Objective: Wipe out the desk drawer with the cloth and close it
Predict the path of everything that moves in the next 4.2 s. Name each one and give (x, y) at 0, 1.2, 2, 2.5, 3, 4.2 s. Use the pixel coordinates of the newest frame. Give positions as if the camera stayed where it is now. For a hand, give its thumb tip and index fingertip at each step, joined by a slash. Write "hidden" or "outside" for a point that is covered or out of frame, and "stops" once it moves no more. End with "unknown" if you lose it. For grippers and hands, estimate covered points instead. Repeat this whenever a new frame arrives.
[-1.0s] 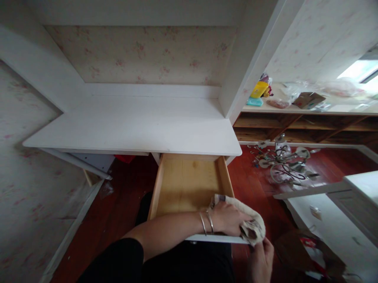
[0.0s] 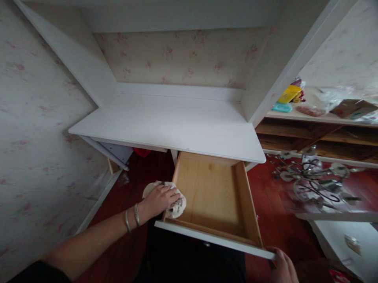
beige patterned cloth: (168, 199) (174, 197) (249, 238) (284, 218) (250, 182) (191, 222)
left hand: (174, 200)/(180, 197) (171, 202)/(178, 200) (243, 245)/(244, 241) (264, 223)/(284, 220) (250, 187)/(258, 190) (188, 233)/(189, 234)

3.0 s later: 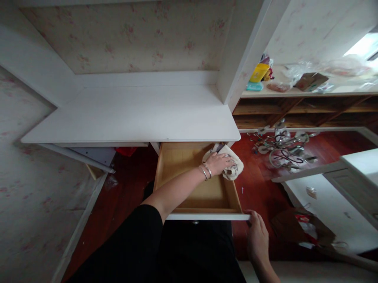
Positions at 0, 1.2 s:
beige patterned cloth: (227, 160) (174, 208)
left hand: (227, 165)/(235, 165) (172, 218)/(174, 218)

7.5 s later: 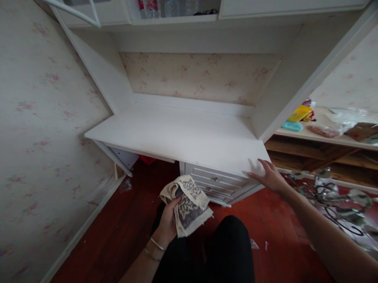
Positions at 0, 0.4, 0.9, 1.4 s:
beige patterned cloth: (187, 204) (199, 176) (229, 181) (245, 188)
left hand: (183, 196)/(188, 194) (198, 170)/(198, 170) (238, 178)/(237, 177) (250, 184)/(249, 184)
right hand: (250, 170)/(258, 159) (251, 163)/(258, 161) stops

